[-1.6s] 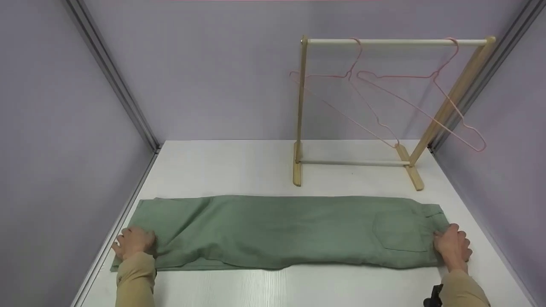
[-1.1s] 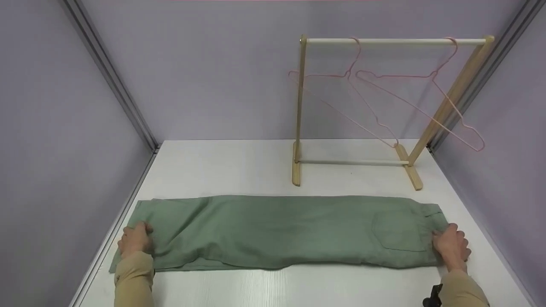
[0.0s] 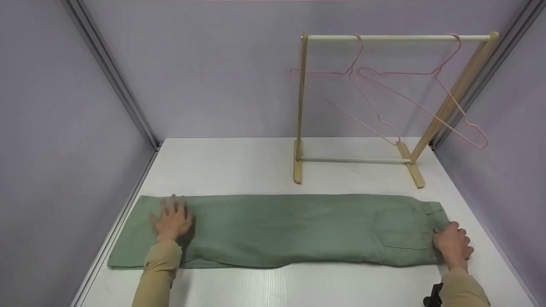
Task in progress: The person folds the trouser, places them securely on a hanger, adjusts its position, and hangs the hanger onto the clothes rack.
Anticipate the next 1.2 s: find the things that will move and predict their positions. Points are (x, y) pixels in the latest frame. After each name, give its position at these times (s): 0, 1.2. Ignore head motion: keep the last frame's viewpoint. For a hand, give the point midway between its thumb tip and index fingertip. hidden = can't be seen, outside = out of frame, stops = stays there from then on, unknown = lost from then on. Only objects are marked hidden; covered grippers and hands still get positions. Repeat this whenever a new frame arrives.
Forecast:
left hand: (183, 205) (222, 199)

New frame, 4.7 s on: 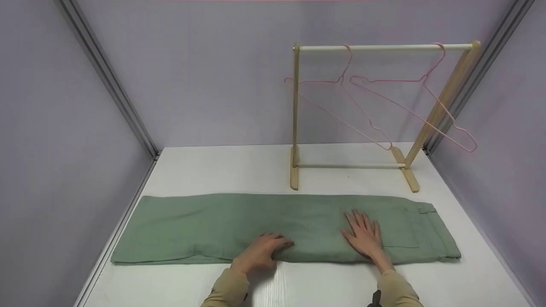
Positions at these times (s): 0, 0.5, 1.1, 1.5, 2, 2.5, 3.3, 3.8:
left hand: (283, 254) (284, 247) (281, 248) (300, 256) (328, 262) (341, 273) (346, 283) (309, 270)

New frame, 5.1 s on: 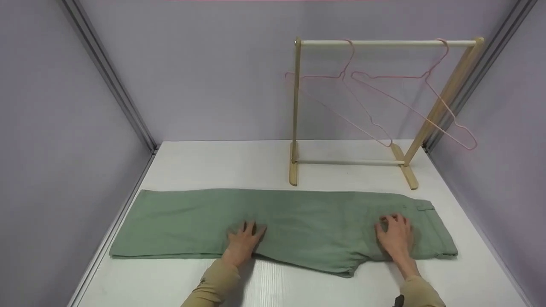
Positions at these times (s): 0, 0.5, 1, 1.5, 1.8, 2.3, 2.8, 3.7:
left hand: (254, 236) (239, 229) (237, 229) (233, 230) (231, 232) (230, 236) (208, 232) unknown
right hand: (379, 221) (437, 231) (446, 220) (431, 223) (380, 219) stops

